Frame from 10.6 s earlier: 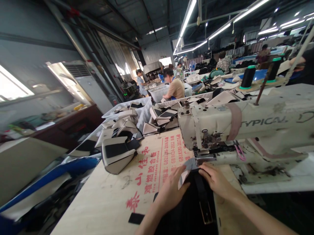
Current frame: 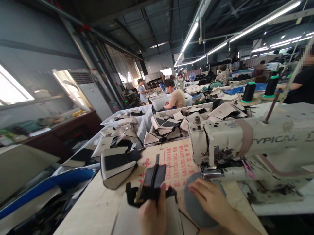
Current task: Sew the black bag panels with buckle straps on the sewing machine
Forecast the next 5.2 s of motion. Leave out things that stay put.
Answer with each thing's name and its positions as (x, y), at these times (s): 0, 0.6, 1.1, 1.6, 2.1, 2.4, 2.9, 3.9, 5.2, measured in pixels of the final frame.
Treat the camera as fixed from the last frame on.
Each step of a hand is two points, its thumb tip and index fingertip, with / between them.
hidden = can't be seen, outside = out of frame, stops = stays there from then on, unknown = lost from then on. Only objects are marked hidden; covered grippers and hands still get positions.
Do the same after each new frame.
black and beige bag panel with buckle strap: (152, 202) (177, 188) (162, 226) (214, 231) outside outside outside outside (220, 228)
left hand: (165, 191)/(167, 200) (178, 185)/(179, 200) outside/(162, 228) unknown
right hand: (192, 193)/(187, 191) (205, 195)/(202, 183) (149, 195)/(146, 190) (234, 221)/(220, 197) (233, 217)/(218, 200) (224, 208)/(214, 198) (226, 208)/(215, 199) (224, 204)/(214, 196) (213, 196)/(215, 203)

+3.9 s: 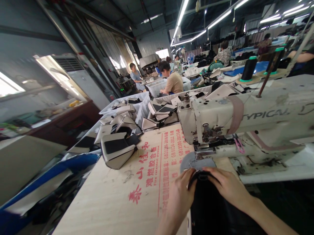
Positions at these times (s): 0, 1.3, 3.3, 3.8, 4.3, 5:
black and beige bag panel with buckle strap: (209, 209) (204, 195) (191, 180) (184, 183) (179, 190) (181, 180)
left hand: (193, 180)/(196, 170) (190, 171)/(196, 163) unknown
right hand: (209, 177)/(201, 171) (200, 171)/(202, 176) (198, 154)/(192, 157) (195, 153)/(192, 153) (197, 157)/(195, 160) (196, 151)/(193, 152)

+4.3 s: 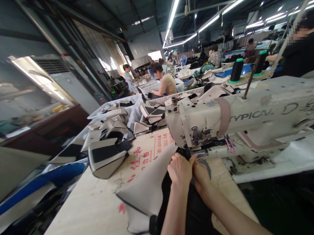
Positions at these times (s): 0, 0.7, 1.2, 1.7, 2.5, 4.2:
black and beige bag panel with buckle strap: (172, 199) (173, 188) (175, 193) (173, 194) (176, 195) (174, 191)
left hand: (195, 154)/(181, 159) (185, 151)/(182, 161) (185, 152)/(182, 162) (185, 151)/(182, 161) (185, 153)/(181, 163) (183, 148)/(180, 154)
right hand: (190, 162)/(188, 165) (189, 156)/(186, 156) unknown

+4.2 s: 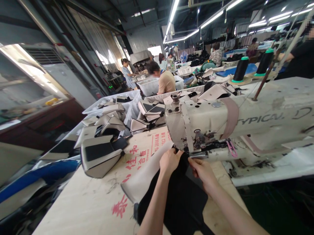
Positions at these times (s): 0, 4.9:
black and beige bag panel with buckle strap: (172, 196) (170, 189)

